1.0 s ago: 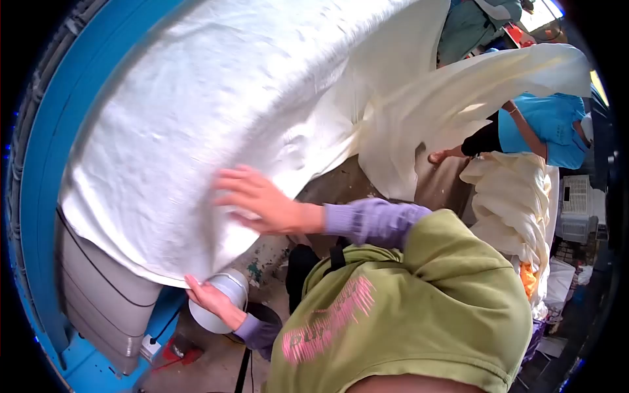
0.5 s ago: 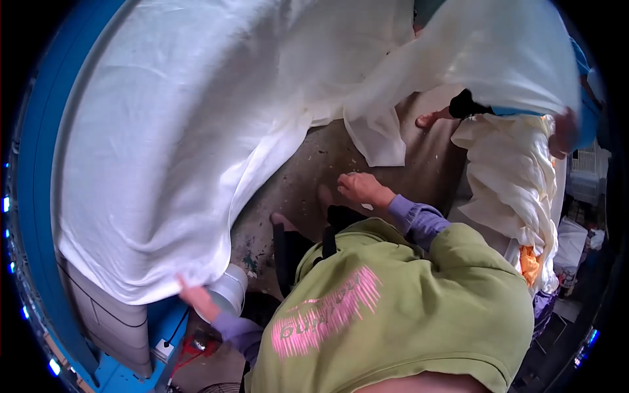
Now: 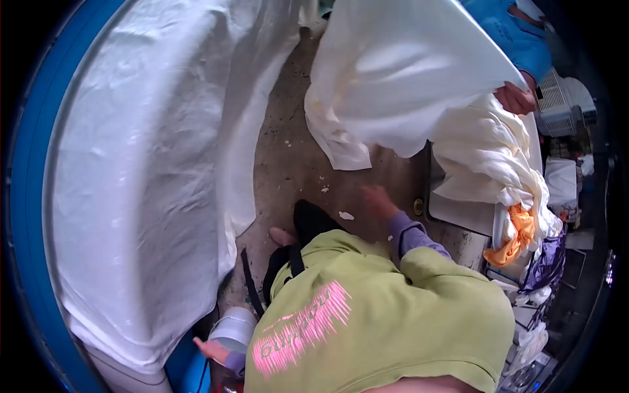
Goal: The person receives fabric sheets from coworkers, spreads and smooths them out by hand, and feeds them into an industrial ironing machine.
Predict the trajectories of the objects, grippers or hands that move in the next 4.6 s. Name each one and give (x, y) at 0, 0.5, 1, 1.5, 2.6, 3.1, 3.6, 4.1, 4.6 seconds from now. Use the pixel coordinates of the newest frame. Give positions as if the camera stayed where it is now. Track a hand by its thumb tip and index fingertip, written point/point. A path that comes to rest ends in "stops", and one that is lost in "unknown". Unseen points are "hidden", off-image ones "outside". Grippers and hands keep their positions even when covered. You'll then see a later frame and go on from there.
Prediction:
white satin sheet: (393, 79) (394, 19) (328, 23) (326, 3) (170, 96) (136, 152) (141, 201) (146, 182) (146, 153)
left hand: (194, 336)/(202, 338) (304, 143)/(289, 124) (244, 93)/(231, 89) (210, 125)/(202, 125) (132, 346)/(134, 340) (73, 325)/(74, 323) (178, 267)/(161, 265) (175, 277)/(176, 275) (129, 359)/(128, 360)
right hand: (363, 186)/(367, 186) (356, 55)/(351, 53) (317, 27)/(306, 33) outside (112, 389)/(105, 363) (128, 293)/(102, 274) (79, 252)/(65, 230) (262, 173)/(262, 166) (304, 168)/(306, 163)

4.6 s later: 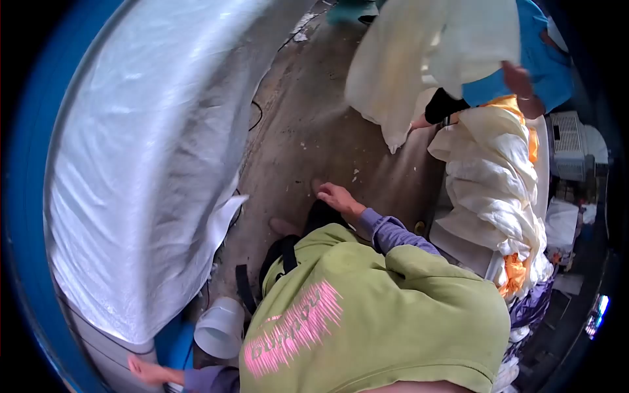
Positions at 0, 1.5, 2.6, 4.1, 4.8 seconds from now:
white satin sheet: (423, 59) (330, 40) (187, 85) (134, 184) (141, 155)
left hand: (131, 359)/(128, 358) (268, 203)/(245, 181) (173, 300)/(170, 288) (175, 275)/(172, 274) (157, 328)/(160, 321)
right hand: (322, 194)/(324, 187) (407, 49)/(406, 8) (119, 392)/(114, 382) (217, 217)/(205, 207) (274, 190)/(274, 182)

